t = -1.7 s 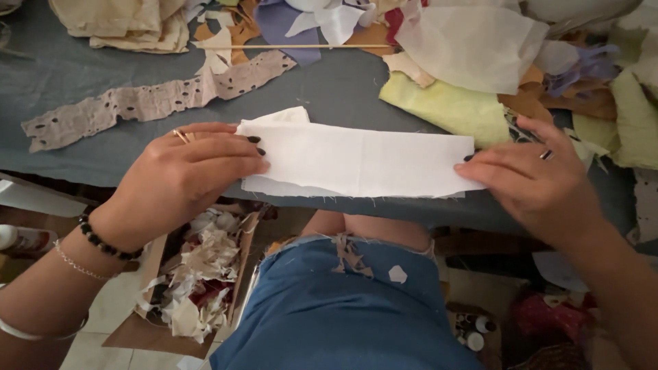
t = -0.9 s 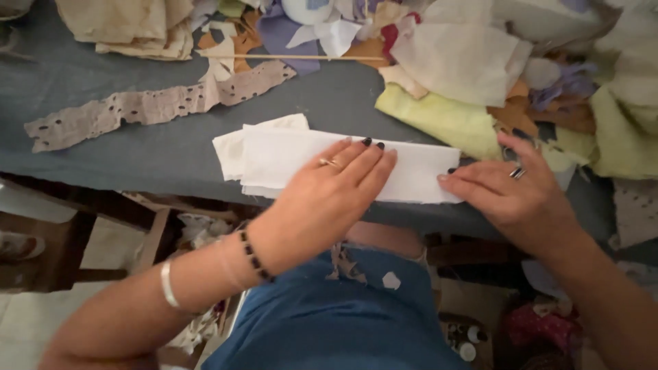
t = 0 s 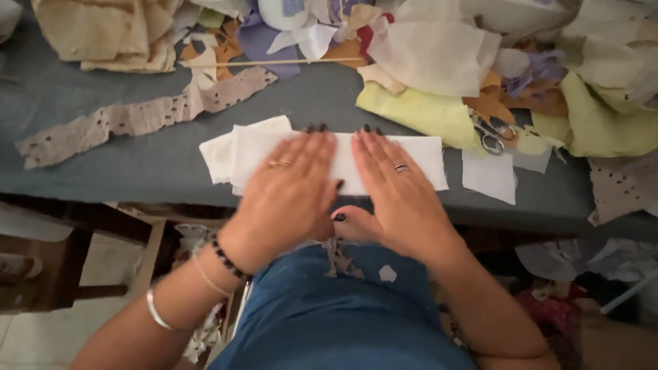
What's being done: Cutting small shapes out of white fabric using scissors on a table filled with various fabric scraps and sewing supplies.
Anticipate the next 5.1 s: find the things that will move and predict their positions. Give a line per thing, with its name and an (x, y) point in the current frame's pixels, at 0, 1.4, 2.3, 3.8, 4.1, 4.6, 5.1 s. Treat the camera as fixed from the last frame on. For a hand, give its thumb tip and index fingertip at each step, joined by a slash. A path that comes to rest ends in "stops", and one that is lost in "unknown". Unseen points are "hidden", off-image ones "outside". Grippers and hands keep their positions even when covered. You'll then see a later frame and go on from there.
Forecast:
folded white fabric strip: (342, 162) (354, 152) (396, 189) (399, 119) (398, 127) (401, 147) (433, 185)
silver metal scissors: (489, 132) (489, 132) (489, 132) outside outside outside (600, 187)
left hand: (336, 182)/(336, 141) (271, 122)/(270, 93) (424, 190)/(423, 178) (420, 137)/(373, 51) (420, 146)/(399, 96) (426, 164)/(385, 92) (465, 209)/(429, 127)
right hand: (336, 213)/(353, 141) (461, 140)/(447, 131) (513, 196)/(508, 176) (604, 125)/(650, 116) (611, 143)/outside outside (509, 220)/(503, 182)

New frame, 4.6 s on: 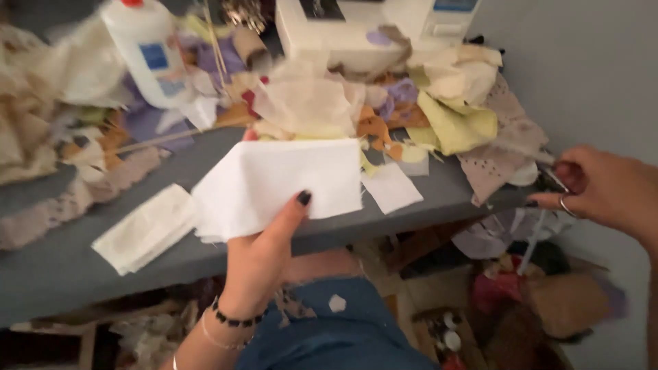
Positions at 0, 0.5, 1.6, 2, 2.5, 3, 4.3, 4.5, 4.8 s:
folded white fabric strip: (282, 187) (322, 211) (320, 198) (315, 202) (313, 204) (310, 204) (294, 227) (290, 231) (283, 230)
silver metal scissors: (540, 164) (446, 177) (385, 248) (381, 242) (379, 245) (378, 244) (374, 260) stops
left hand: (302, 197)/(258, 145) (350, 224)/(308, 163) (356, 205)/(300, 152) (348, 211)/(289, 157) (342, 214)/(286, 161) (337, 213)/(282, 159) (323, 248)/(293, 181) (320, 251)/(290, 185) (315, 250)/(290, 181)
right hand: (535, 203)/(566, 186) (397, 222)/(391, 191) (384, 302)/(359, 285) (371, 297)/(360, 280) (370, 300)/(361, 282) (365, 298)/(367, 288) (375, 324)/(364, 301) (370, 320)/(367, 301) (366, 321)/(368, 305)

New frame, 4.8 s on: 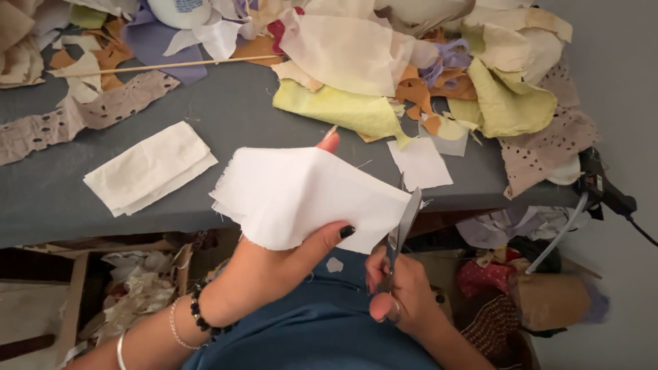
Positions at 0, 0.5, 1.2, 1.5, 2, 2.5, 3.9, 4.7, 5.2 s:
folded white fabric strip: (308, 197) (299, 188) (302, 182) (299, 179) (298, 180) (297, 179) (299, 176) (289, 188) (294, 196)
silver metal scissors: (397, 243) (393, 244) (395, 241) (394, 241) (384, 242) (377, 242) (364, 255) (364, 265) (363, 269)
left hand: (342, 226)/(324, 141) (331, 223)/(321, 129) (324, 226)/(321, 157) (320, 225)/(319, 147) (312, 218)/(338, 116) (301, 214)/(335, 115) (298, 242)/(319, 183) (280, 259)/(317, 203) (279, 269)/(338, 219)
right hand: (382, 308)/(379, 287) (377, 314)/(380, 295) (386, 312)/(380, 286) (389, 313)/(381, 289) (377, 312)/(379, 291) (372, 314)/(380, 295) (365, 326)/(369, 296) (368, 334)/(374, 307) (368, 334)/(370, 305)

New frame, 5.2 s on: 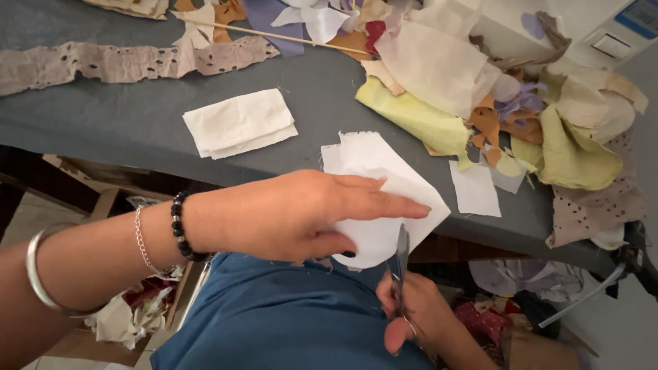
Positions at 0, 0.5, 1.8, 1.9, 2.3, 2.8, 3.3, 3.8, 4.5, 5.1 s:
folded white fabric strip: (382, 183) (372, 184) (366, 192) (367, 192) (368, 193) (372, 194) (407, 191) (418, 191) (434, 184) (469, 168)
silver metal scissors: (400, 273) (393, 277) (382, 276) (382, 278) (380, 278) (379, 279) (422, 264) (479, 247) (487, 260) (474, 334)
left hand: (346, 247)/(422, 214) (335, 257)/(412, 223) (336, 260)/(411, 238) (338, 263)/(414, 240) (342, 266)/(414, 245) (343, 267)/(415, 246) (390, 252)/(419, 183) (401, 254)/(407, 207) (421, 231)/(426, 192) (446, 193)/(464, 155)
right hand: (399, 334)/(394, 310) (396, 343)/(398, 316) (392, 347)/(394, 318) (392, 350)/(394, 319) (389, 349)/(390, 317) (385, 350)/(389, 317) (419, 334)/(372, 301) (407, 265)/(408, 249) (432, 278)/(431, 263) outside/(488, 339)

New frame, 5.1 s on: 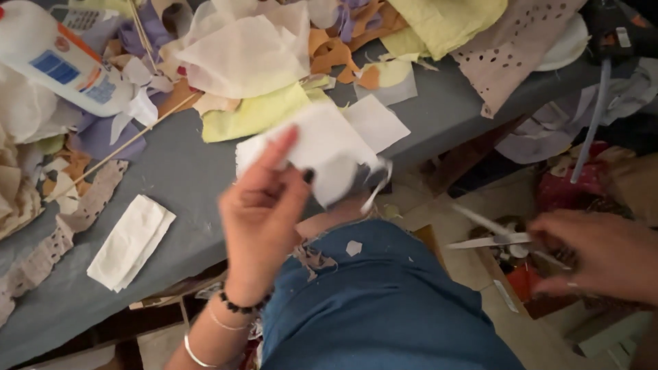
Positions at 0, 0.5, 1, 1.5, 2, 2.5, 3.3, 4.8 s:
folded white fabric strip: (308, 144) (304, 161) (314, 165) (332, 163) (335, 168) (334, 175) (334, 176) (337, 190)
silver metal scissors: (509, 239) (394, 238) (400, 238) (390, 225) (400, 223) (393, 231) (396, 224) (401, 230)
left hand: (308, 181)/(292, 138) (335, 201)/(320, 163) (354, 204)/(339, 165) (359, 205)/(356, 185) (366, 217)/(354, 176) (375, 219)/(358, 187) (378, 218)/(356, 186) (369, 239)/(344, 202)
right hand: (534, 299)/(529, 234) (432, 302)/(413, 293) (419, 304)/(410, 284) (393, 291)/(390, 272) (416, 293)/(397, 266) (384, 302)/(391, 265) (386, 291)/(390, 273) (390, 303)/(396, 277)

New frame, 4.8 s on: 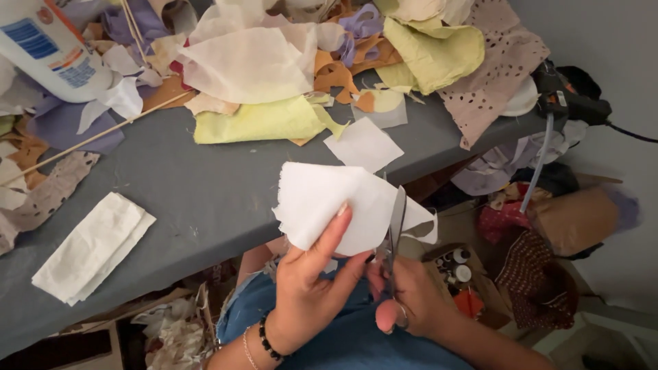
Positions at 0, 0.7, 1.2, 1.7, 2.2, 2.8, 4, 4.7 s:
folded white fabric strip: (334, 206) (320, 208) (311, 206) (308, 220) (309, 222) (291, 236) (297, 222) (298, 221)
silver metal scissors: (393, 247) (391, 255) (385, 259) (384, 268) (384, 266) (379, 269) (370, 275) (366, 276)
left hand: (362, 255)/(343, 217) (346, 264)/(333, 214) (332, 273)/(329, 221) (326, 284)/(331, 236) (321, 290)/(326, 236) (293, 308)/(306, 250) (298, 283)/(306, 234) (293, 279)/(309, 227)
right hand: (389, 316)/(383, 293) (384, 324)/(387, 303) (381, 329)/(384, 307) (384, 337)/(375, 307) (379, 333)/(382, 308) (377, 341)/(385, 311) (371, 347)/(371, 308) (371, 343)/(374, 313)

